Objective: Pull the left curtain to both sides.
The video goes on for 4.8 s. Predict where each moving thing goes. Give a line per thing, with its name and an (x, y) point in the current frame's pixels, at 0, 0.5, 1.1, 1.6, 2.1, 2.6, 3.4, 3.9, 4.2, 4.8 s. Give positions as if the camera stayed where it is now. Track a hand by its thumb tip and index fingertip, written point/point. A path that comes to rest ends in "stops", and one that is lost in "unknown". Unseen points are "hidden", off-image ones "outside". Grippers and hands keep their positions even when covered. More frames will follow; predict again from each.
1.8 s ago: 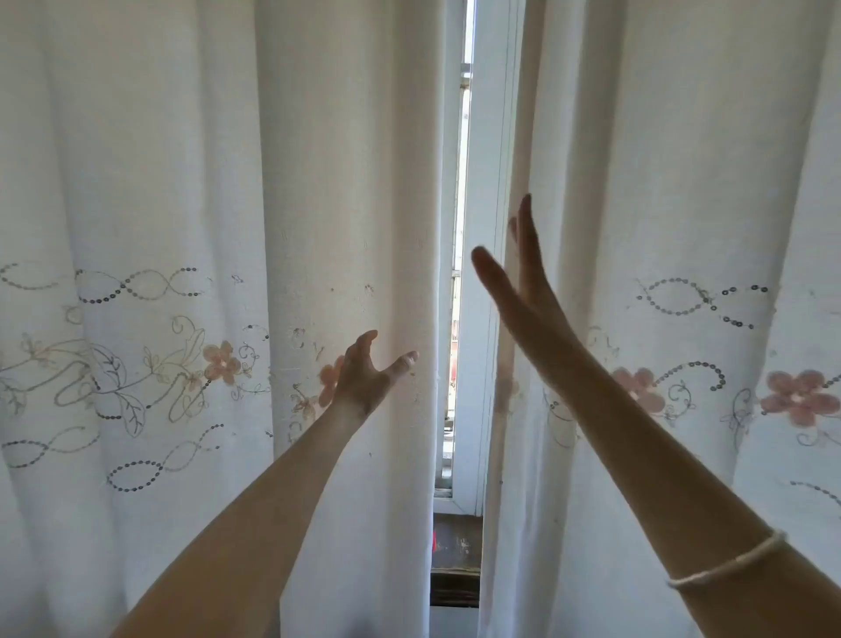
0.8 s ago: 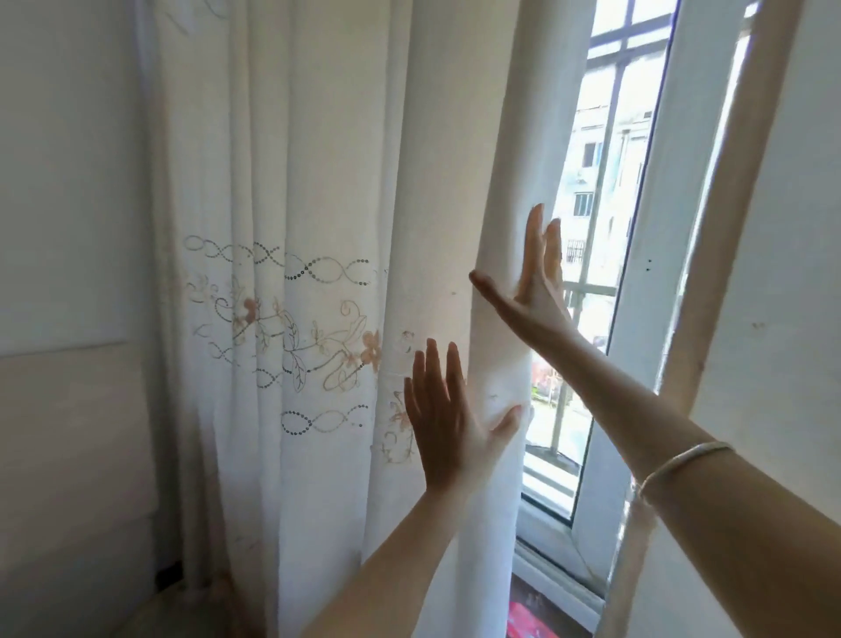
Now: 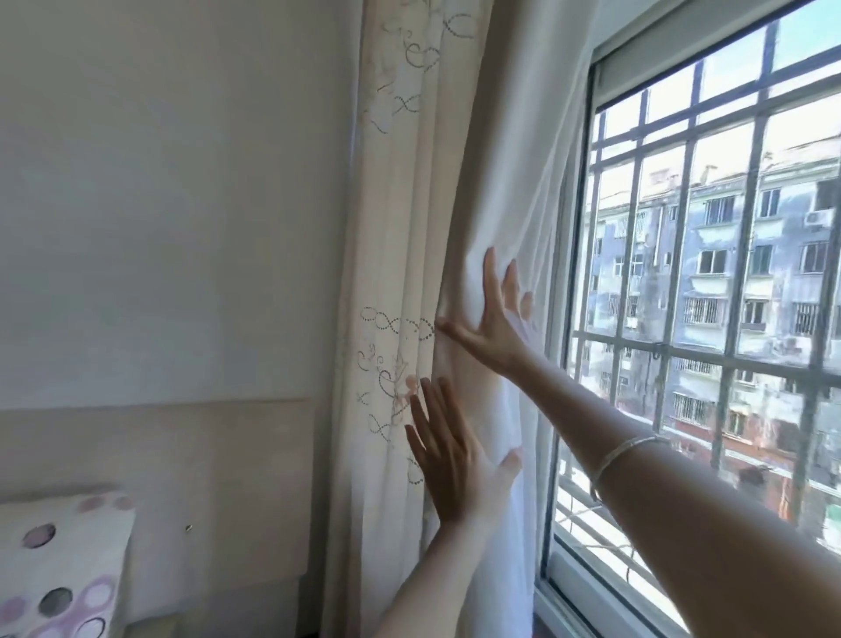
cream curtain with embroidered flowers: (453, 309) (417, 293) (397, 295) (373, 289) (364, 290) (356, 279) (358, 290) (363, 296) (365, 302) (363, 316)
left hand: (523, 437)/(440, 378) (442, 396)/(394, 349) (409, 358)/(369, 324) (378, 342)/(345, 315) (373, 365)/(345, 342) (364, 362)/(342, 339) (362, 367)/(343, 341) (366, 355)/(350, 321) (379, 359)/(359, 321) (471, 372)/(447, 324)
right hand: (432, 318)/(490, 244) (390, 300)/(430, 253) (370, 280)/(396, 242) (347, 279)/(367, 248) (344, 304)/(360, 278) (335, 306)/(350, 280) (346, 311)/(355, 286) (358, 322)/(364, 290) (372, 326)/(382, 291) (459, 340)/(477, 296)

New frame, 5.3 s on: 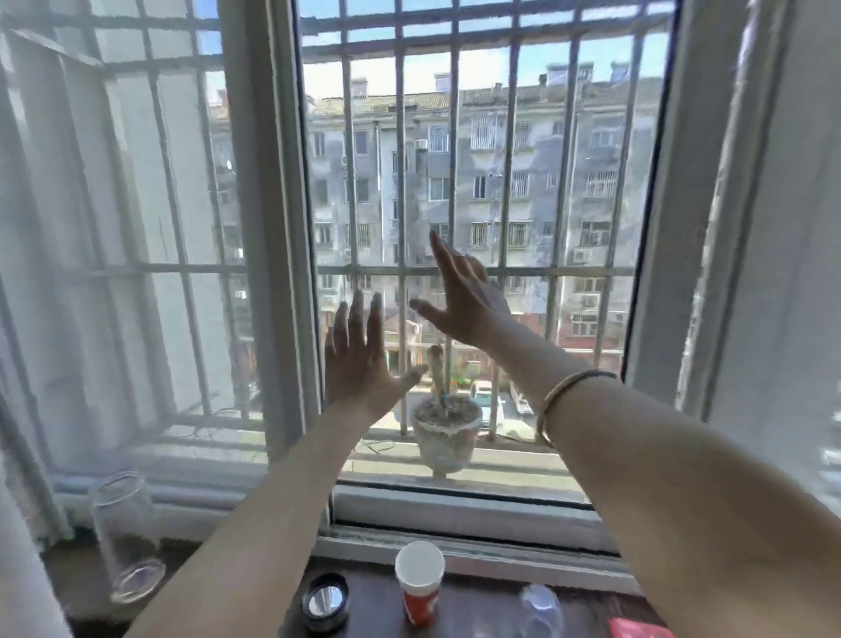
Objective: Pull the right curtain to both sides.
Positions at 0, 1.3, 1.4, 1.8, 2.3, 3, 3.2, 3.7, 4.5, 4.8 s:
cream curtain with embroidered flowers: (795, 303) outside outside outside outside outside outside hidden hidden hidden
left hand: (424, 358)/(371, 284) outside/(797, 329) outside outside outside outside outside unknown
right hand: (408, 300)/(434, 222) outside outside outside outside outside unknown

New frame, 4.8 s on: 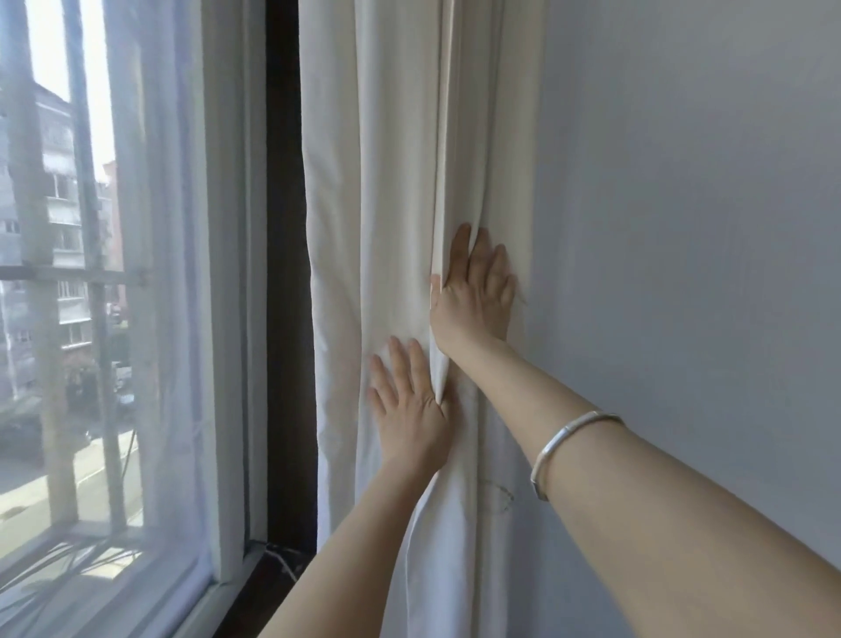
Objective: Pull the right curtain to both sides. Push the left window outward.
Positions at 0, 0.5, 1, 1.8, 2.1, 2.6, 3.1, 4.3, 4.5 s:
cream curtain with embroidered flowers: (418, 316) (406, 309) (434, 288) hidden hidden hidden hidden hidden hidden
left hand: (439, 380)/(404, 335) (446, 355)/(405, 324) (456, 360)/(400, 337) unknown

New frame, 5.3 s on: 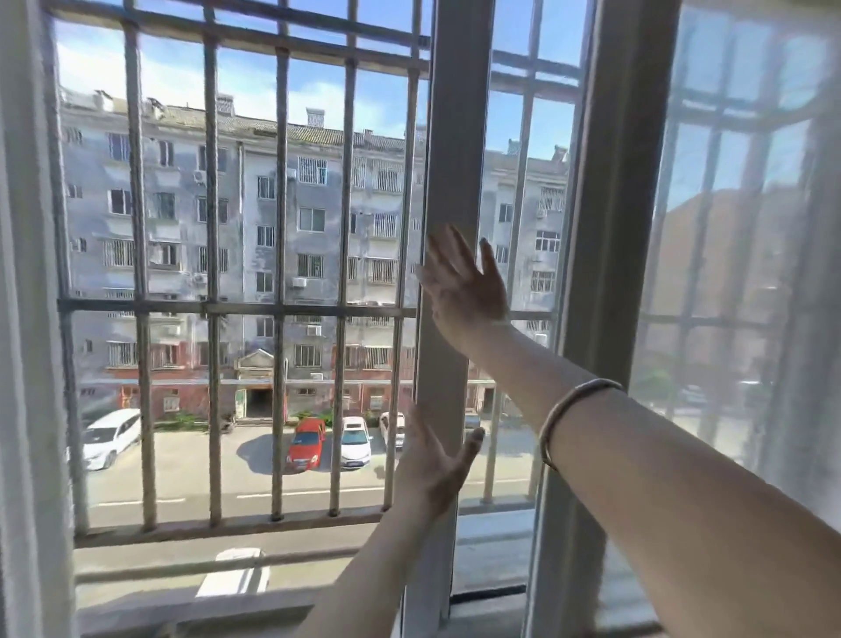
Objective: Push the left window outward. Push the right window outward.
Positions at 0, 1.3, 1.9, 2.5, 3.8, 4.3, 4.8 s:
white-framed sliding glass window sash: (578, 309) (702, 301) (569, 310) hidden hidden hidden hidden
left hand: (482, 430)/(413, 389) (565, 405)/(531, 392) (334, 387)/(314, 361) (45, 384)/(8, 348) outside outside outside
right hand: (436, 288)/(410, 247) (529, 306)/(526, 260) (286, 287)/(315, 223) outside outside outside outside

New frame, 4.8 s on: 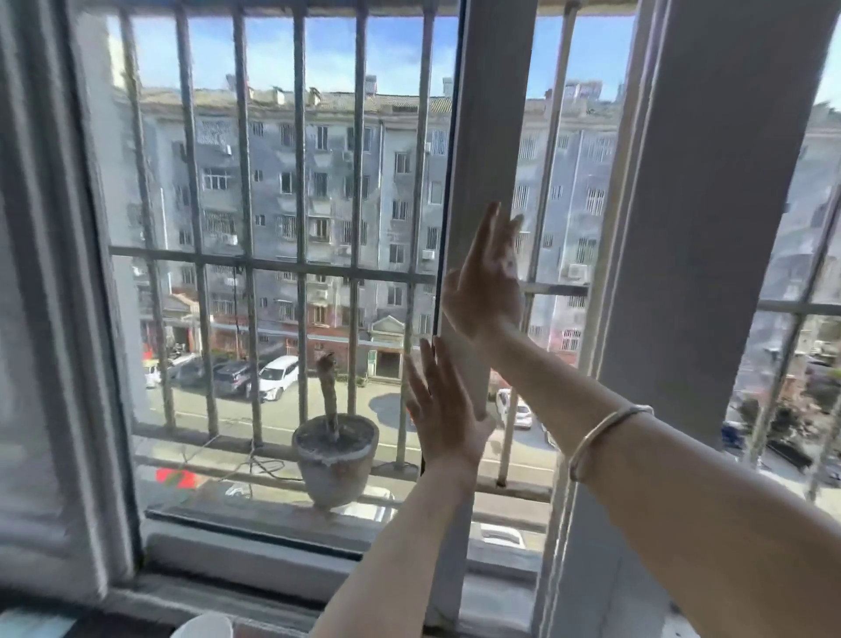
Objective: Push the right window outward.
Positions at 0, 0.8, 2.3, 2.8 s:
white-framed sliding glass window sash: (282, 276) (126, 242) outside outside
left hand: (491, 399)/(439, 337) (278, 410)/(264, 331) (192, 337)/(141, 265) (220, 345)/(190, 273)
right hand: (461, 264)/(503, 197) (276, 249)/(264, 192) (197, 276)/(162, 220) (219, 276)/(205, 223)

